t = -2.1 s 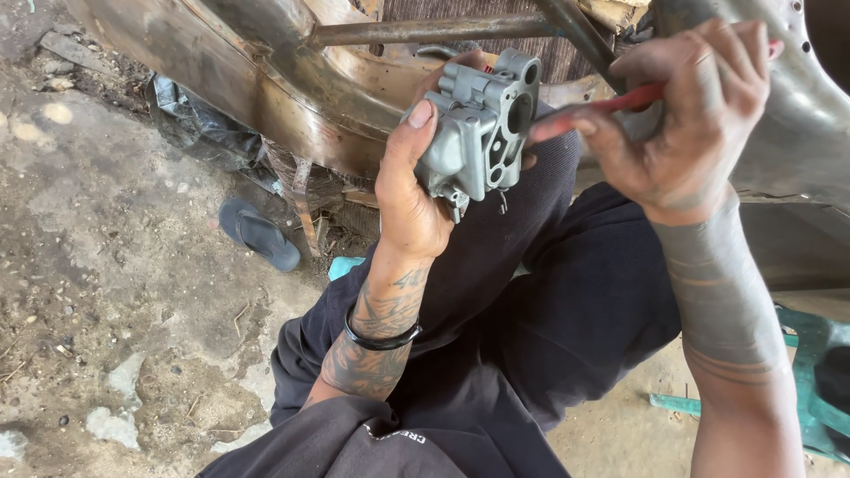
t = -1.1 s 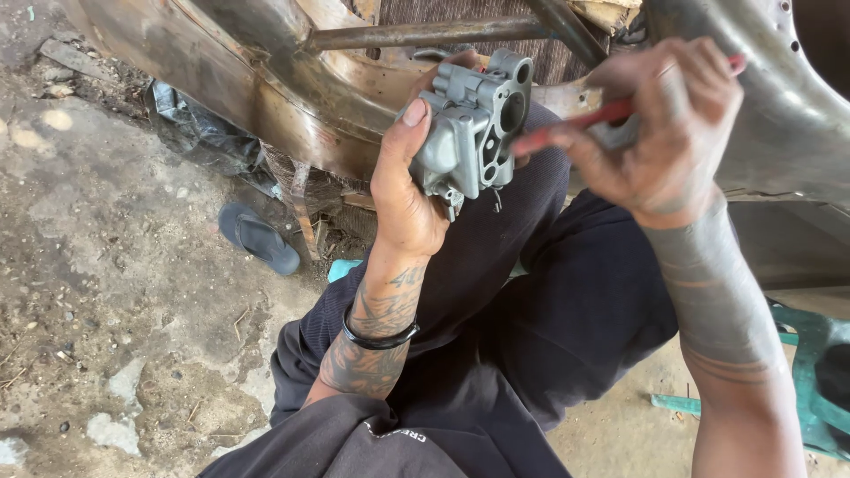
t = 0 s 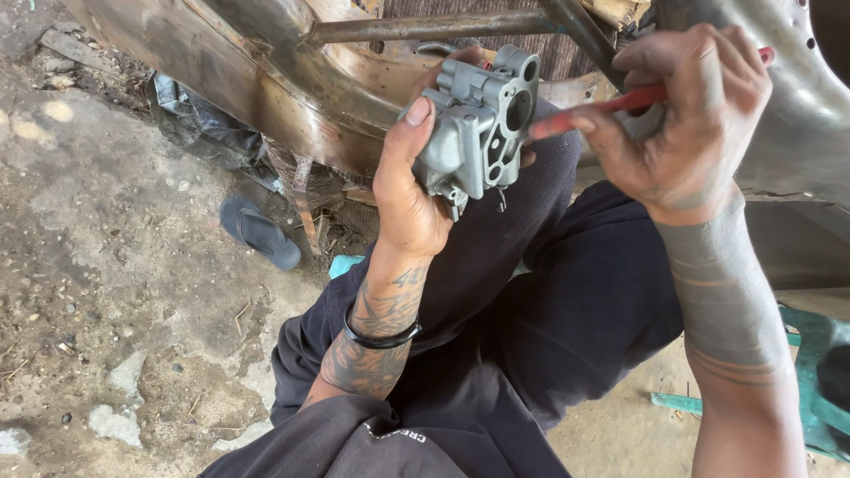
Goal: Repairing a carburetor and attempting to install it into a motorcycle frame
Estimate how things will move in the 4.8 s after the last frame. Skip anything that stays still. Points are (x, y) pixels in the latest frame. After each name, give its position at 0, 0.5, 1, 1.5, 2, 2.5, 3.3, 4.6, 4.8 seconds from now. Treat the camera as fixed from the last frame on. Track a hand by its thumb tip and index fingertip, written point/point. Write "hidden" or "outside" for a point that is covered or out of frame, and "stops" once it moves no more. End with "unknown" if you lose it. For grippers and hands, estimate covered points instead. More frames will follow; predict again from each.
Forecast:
grey metal carburetor: (475, 127) (474, 127) (476, 126) (478, 124) (478, 126) (477, 126) (478, 124) (483, 132) (491, 136)
red-handled wire brush: (631, 101) (625, 103) (617, 118) (620, 118) (628, 104) (624, 105) (623, 111) (663, 77) (672, 67)
left hand: (423, 107)/(476, 55) (423, 105)/(476, 55) (422, 99)/(479, 56) (425, 102)/(474, 53) (425, 105)/(477, 55) (423, 107)/(476, 55) (426, 103)/(477, 56) (436, 111)/(477, 57) (450, 123)/(481, 58)
right hand: (566, 123)/(633, 68) (559, 122)/(623, 65) (541, 141)/(597, 84) (534, 149)/(614, 94) (560, 128)/(627, 73) (561, 128)/(619, 76) (564, 125)/(620, 85) (618, 98)/(658, 52) (624, 75)/(662, 38)

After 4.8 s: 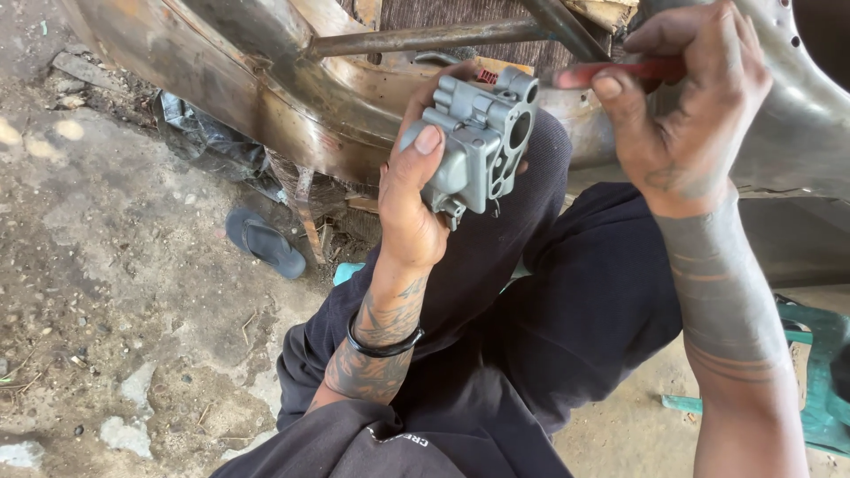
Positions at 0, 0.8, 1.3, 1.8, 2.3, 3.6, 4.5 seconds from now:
grey metal carburetor: (478, 143) (462, 135) (456, 133) (438, 131) (448, 177) (434, 131) (476, 147)
red-handled wire brush: (651, 72) (591, 129) (584, 128) (564, 139) (554, 173) (569, 141) (631, 77)
left hand: (437, 133)/(467, 69) (408, 114)/(460, 68) (402, 111)/(453, 68) (394, 147)/(407, 93) (514, 241)/(358, 162) (422, 153)/(394, 68) (410, 140)/(502, 120)
right hand: (603, 82)/(641, 45) (540, 166)/(574, 110) (537, 163)/(574, 111) (519, 151)/(564, 136) (540, 146)/(574, 175) (494, 170)/(559, 144) (663, 70)/(636, 98)

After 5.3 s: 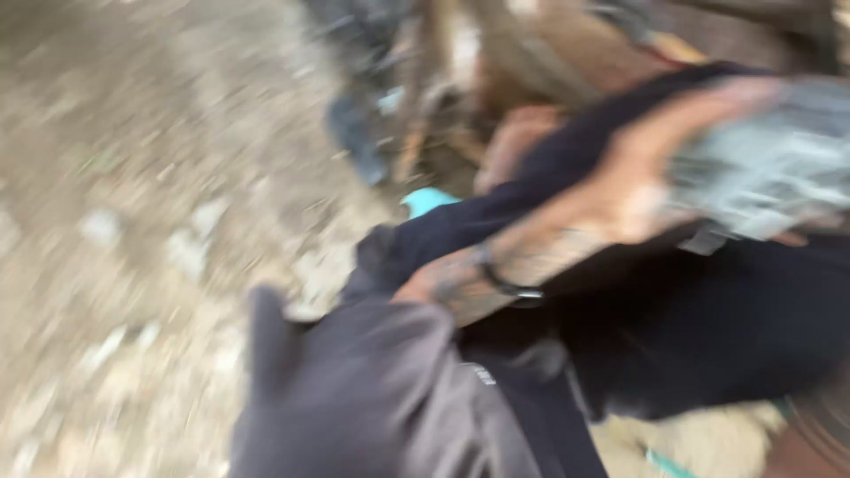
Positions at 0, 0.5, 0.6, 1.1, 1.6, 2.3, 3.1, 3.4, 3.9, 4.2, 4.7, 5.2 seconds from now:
grey metal carburetor: (770, 166) (729, 159) (720, 158) (673, 150) (719, 178) (525, 154) (466, 181) (519, 231) (677, 302) (598, 388) (766, 317) (732, 242)
red-handled wire brush: hidden hidden hidden (840, 209) (831, 259) outside outside outside (807, 312) (789, 310) outside (746, 175)

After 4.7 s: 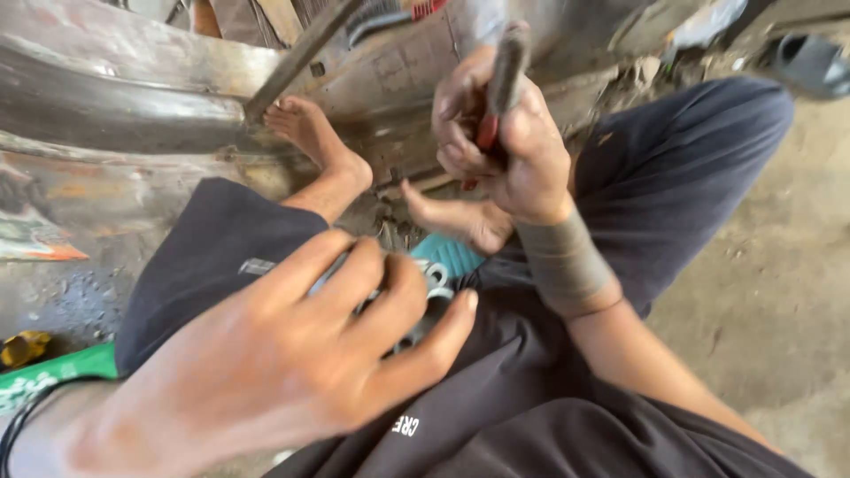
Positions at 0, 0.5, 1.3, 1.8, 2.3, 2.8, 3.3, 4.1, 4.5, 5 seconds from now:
grey metal carburetor: (405, 299) (426, 207) (511, 174) (488, 167) (482, 155) (358, 78) (355, 46) (409, 65) (408, 66) (410, 77)
red-handled wire brush: (495, 109) (456, 96) (593, 150) (565, 137) (560, 110) (537, 129) (453, 129) (454, 200) (448, 154) (465, 195)
left hand: (407, 334)/(461, 303) (435, 247)/(488, 163) (456, 260)/(521, 126) (483, 175)/(541, 154) (472, 93)/(502, 132) (322, 7)/outside (377, 24)/(345, 7) (444, 78)/(391, 59) (432, 69)/(385, 62) (439, 82)/(391, 62)
right hand: (508, 130)/(451, 121) (457, 158)/(513, 119) (602, 201)/(578, 120) (575, 183)/(553, 121) (562, 149)/(534, 100) (549, 125)/(534, 121) (447, 142)/(455, 122) (448, 151)/(441, 173) (440, 151)/(446, 139) (452, 156)/(441, 172)

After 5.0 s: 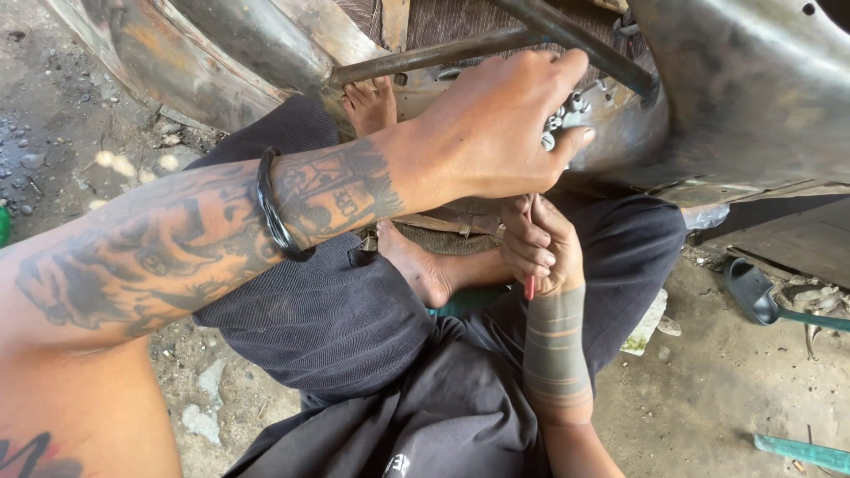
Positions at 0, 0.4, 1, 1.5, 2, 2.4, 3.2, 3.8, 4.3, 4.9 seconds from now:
grey metal carburetor: (560, 119) (554, 109) (562, 107) (550, 110) (536, 121) (516, 133) (518, 141) (516, 172) (511, 173) (508, 176)
red-handled wire brush: (530, 239) (537, 196) (525, 231) (528, 198) (568, 223) (559, 184) (567, 190) (564, 191) (557, 189) (555, 197)
left hand: (580, 137)/(555, 100) (571, 124)/(543, 93) (581, 122)/(549, 93) (568, 124)/(539, 94) (582, 89)/(553, 32) (565, 101)/(536, 57) (550, 132)/(516, 144) (573, 141)/(530, 139) (568, 145)/(524, 140) (565, 148)/(519, 150)
right hand: (536, 201)/(521, 209) (526, 193)/(537, 187) (533, 200)/(521, 204) (521, 190)/(527, 191) (577, 209)/(562, 194) (561, 188)/(572, 180) (564, 198)/(578, 182) (562, 199)/(571, 179) (560, 196)/(565, 179) (559, 201)/(565, 184)

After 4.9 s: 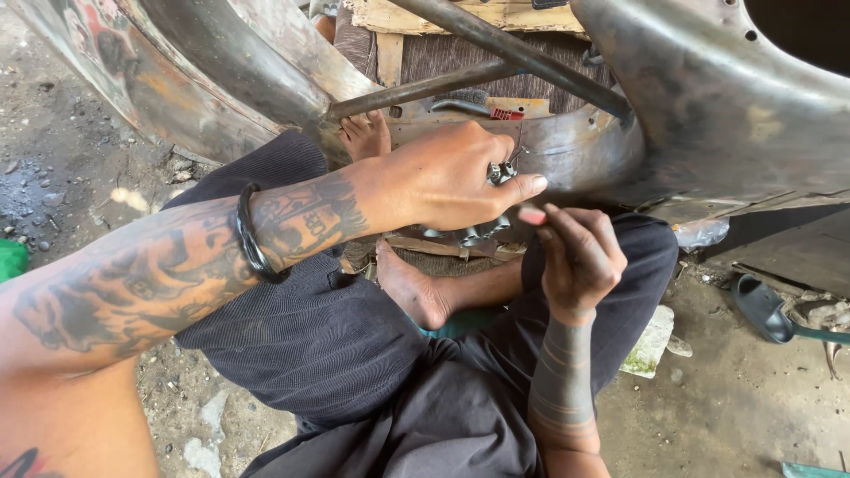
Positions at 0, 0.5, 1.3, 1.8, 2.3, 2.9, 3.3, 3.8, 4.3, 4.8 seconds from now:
grey metal carburetor: (486, 199) (496, 207) (499, 195) (501, 198) (500, 191) (501, 198) (499, 198) (501, 208) (517, 254) (453, 285)
red-handled wire brush: (534, 216) (552, 207) (533, 203) (531, 198) (515, 201) (526, 203) (515, 233) (505, 240) (464, 327) (483, 386)
left hand: (535, 170)/(497, 175) (563, 168)/(533, 199) (566, 163)/(518, 194) (559, 169)/(516, 195) (553, 146)/(511, 175) (560, 175)/(524, 189) (570, 177)/(530, 187) (556, 197)/(495, 190) (559, 293)/(514, 240) (454, 357)/(482, 229)
right hand: (537, 221)/(543, 205) (551, 216)/(556, 201) (535, 215)/(539, 201) (536, 209)/(539, 192) (521, 212)/(522, 200) (526, 224)/(522, 208) (516, 238)/(513, 223) (531, 205)/(508, 208) (518, 247)/(463, 253) (495, 257)/(442, 278)

